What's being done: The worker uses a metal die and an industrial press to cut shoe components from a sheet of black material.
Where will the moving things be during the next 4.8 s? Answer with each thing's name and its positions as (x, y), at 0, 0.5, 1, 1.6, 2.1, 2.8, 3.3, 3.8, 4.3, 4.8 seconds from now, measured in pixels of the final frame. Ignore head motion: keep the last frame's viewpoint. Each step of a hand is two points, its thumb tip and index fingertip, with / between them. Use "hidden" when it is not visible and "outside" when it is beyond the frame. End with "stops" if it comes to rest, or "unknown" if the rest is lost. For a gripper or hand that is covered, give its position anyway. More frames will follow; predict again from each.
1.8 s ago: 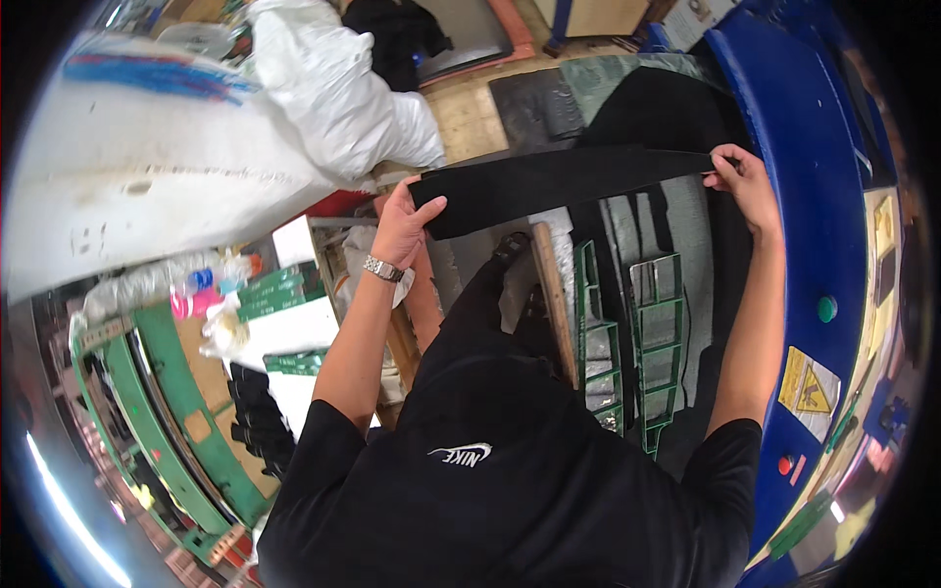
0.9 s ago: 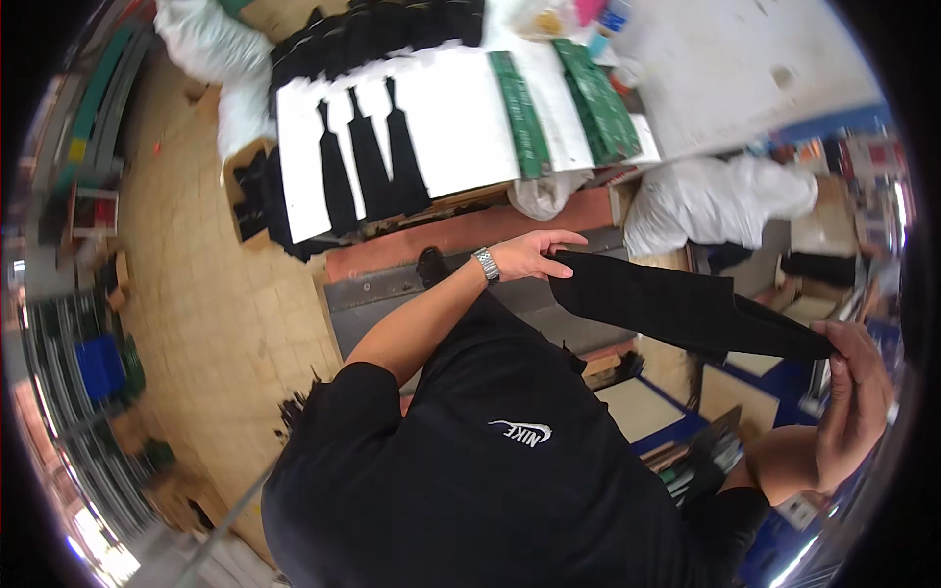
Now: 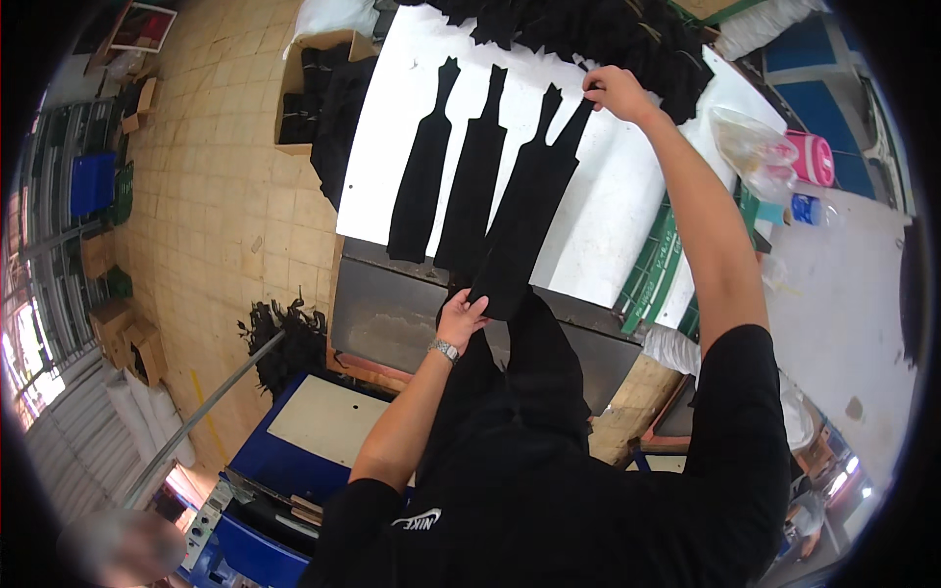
black cut fabric piece: (476, 169) (476, 169) (484, 170) (470, 169) (431, 155) stops
green metal cutting die: (479, 571) (479, 571) (479, 571) (479, 571) (479, 571) (479, 571) (479, 571) (479, 571) (480, 558) (484, 546)
left hand: (485, 296)/(484, 292) (483, 296)/(474, 293) (468, 247)/(444, 230) (463, 258)/(439, 251) (408, 270)/(402, 267) (412, 199)/(415, 200) (520, 267)/(507, 263) (510, 503)/(513, 496) (491, 557)/(492, 551) (492, 541)/(510, 538)
right hand: (587, 94)/(586, 90) (525, 79)/(518, 64) (508, 81)/(506, 70) (504, 74)/(505, 70) (474, 69)/(476, 55) (593, 410)/(598, 408) (439, 514)/(437, 514) (375, 516)/(369, 517) (378, 525)/(369, 522) (464, 558)/(464, 561)

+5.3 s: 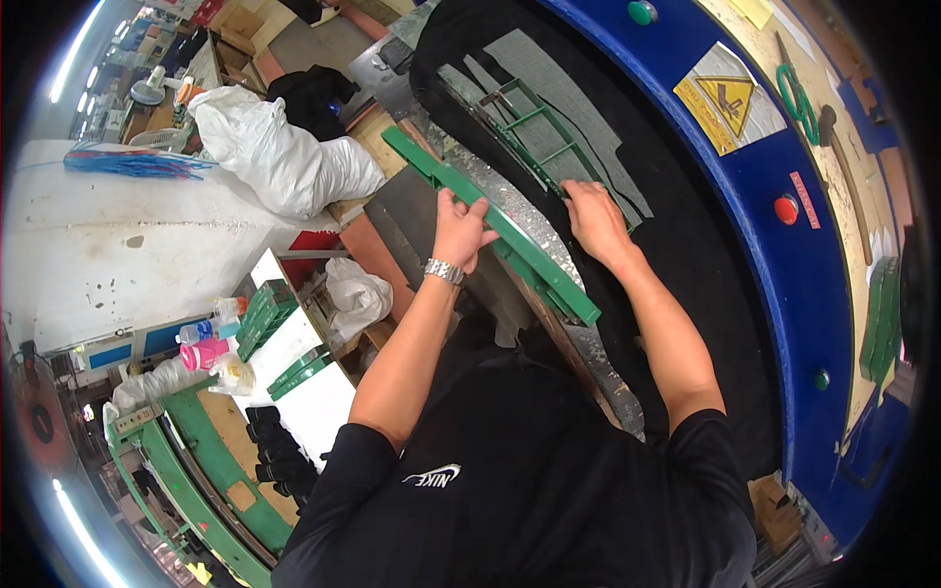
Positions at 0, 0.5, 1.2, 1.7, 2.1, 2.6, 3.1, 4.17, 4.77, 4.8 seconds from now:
green metal cutting die: (493, 223) (397, 220) (403, 236) (375, 252) (367, 271) (380, 258) (356, 269) (282, 441) (314, 470) (315, 470)
green metal cutting die: (551, 154) (606, 191) (573, 319) (556, 289) (533, 211) (527, 208) (548, 209) (285, 330) (294, 351) (295, 354)
left hand: (485, 199)/(472, 190) (398, 199)/(387, 174) (404, 234)/(411, 211) (372, 253)/(374, 231) (367, 262)/(367, 240) (386, 246)/(390, 230) (368, 258)/(371, 243) (301, 433)/(301, 427) (337, 479)/(341, 477) (339, 480)/(342, 478)
right hand: (571, 203)/(567, 191) (622, 177)/(626, 201) (586, 309)/(600, 309) (564, 308)/(573, 295) (509, 226)/(543, 211) (516, 189)/(529, 160) (554, 159)/(550, 169) (294, 320)/(297, 314) (294, 347)/(297, 343) (296, 348)/(299, 345)

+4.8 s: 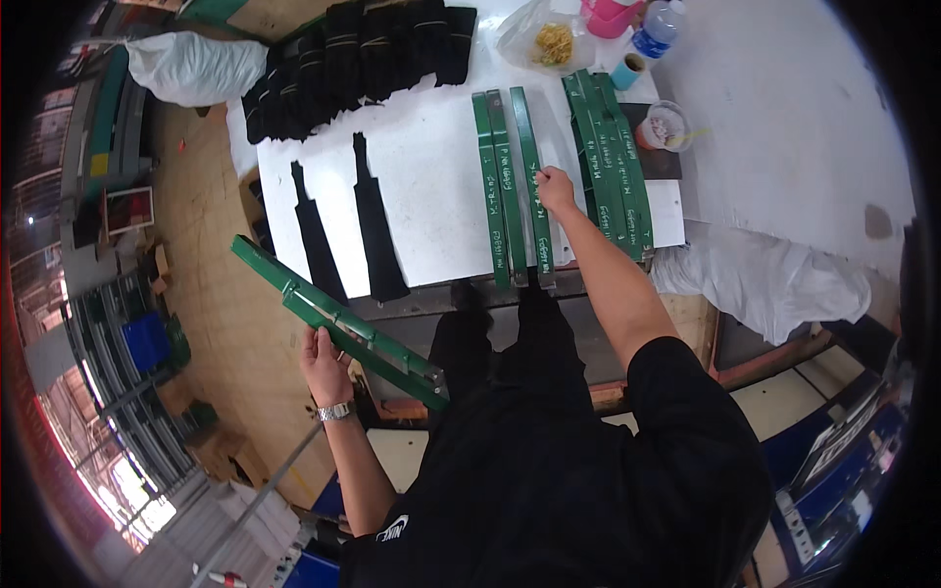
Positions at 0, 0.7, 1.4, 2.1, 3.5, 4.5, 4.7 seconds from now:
green metal cutting die: (338, 320) (419, 212) (551, 157) (533, 166) (543, 187) hidden hidden
green metal cutting die: (604, 162) (604, 162) (604, 162) (604, 162) (595, 260) (519, 557) (520, 547)
green metal cutting die: (588, 163) (588, 163) (588, 163) (588, 163) (579, 257) (511, 561) (513, 553)
left hand: (324, 327)/(326, 314) (386, 228)/(402, 218) (434, 271)/(437, 265) (447, 274)/(449, 269) (593, 251)/(590, 233) (533, 562)/(541, 558) (534, 554)/(541, 550)
right hand: (538, 176)/(540, 178) (500, 178)/(489, 196) (553, 165)/(554, 182) (538, 185)/(540, 198) (555, 420)/(553, 417) (413, 538)/(408, 537) (412, 541)/(407, 538)

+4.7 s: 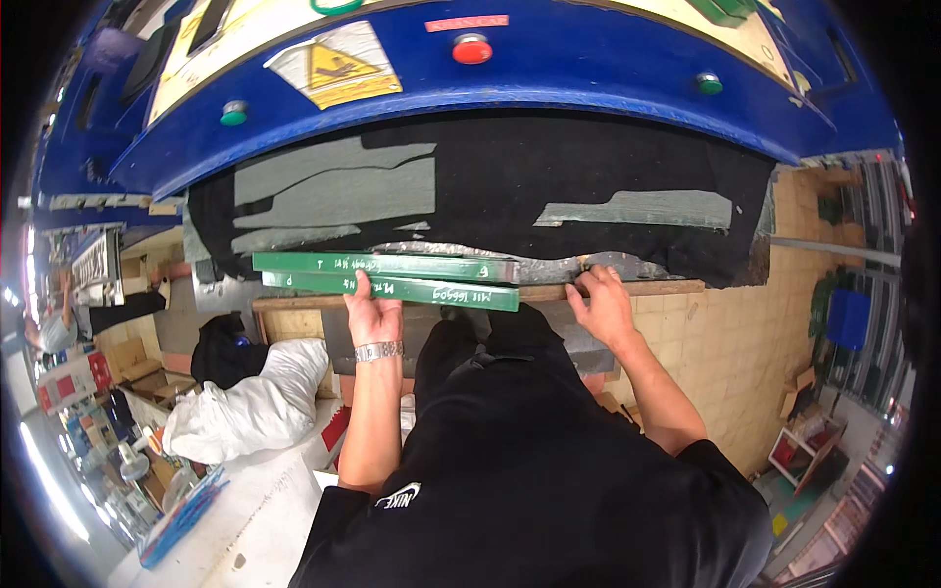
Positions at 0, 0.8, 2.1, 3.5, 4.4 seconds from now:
green metal cutting die: (385, 266) (377, 266) (567, 159) (573, 172) (573, 178)
left hand: (358, 270)/(352, 260) (353, 290)/(369, 277) (424, 216)/(400, 187) (433, 222)/(419, 200) (433, 232)/(419, 211)
right hand: (573, 286)/(582, 284) (439, 273)/(449, 267) (656, 195)/(673, 158) (670, 199)/(675, 161) (670, 203)/(679, 171)

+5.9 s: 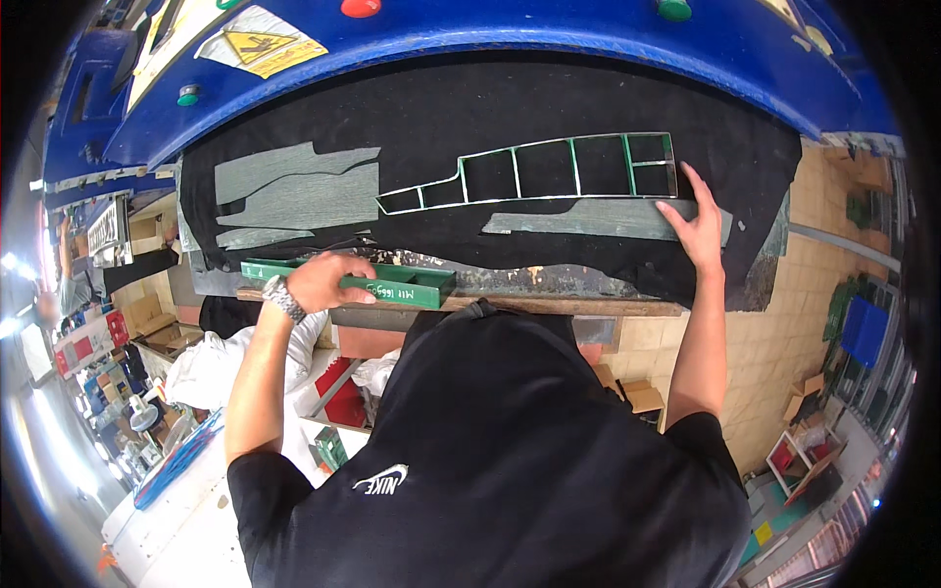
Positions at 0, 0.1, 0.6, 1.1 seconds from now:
green metal cutting die: (350, 281) (344, 282) (307, 137) (251, 182)
left hand: (372, 298)/(370, 279) (372, 295)/(370, 280) (290, 270)/(281, 252) (223, 307)/(247, 280)
right hand: (663, 205)/(684, 167) (670, 205)/(692, 171) (471, 289)/(485, 199) (433, 278)/(457, 169)

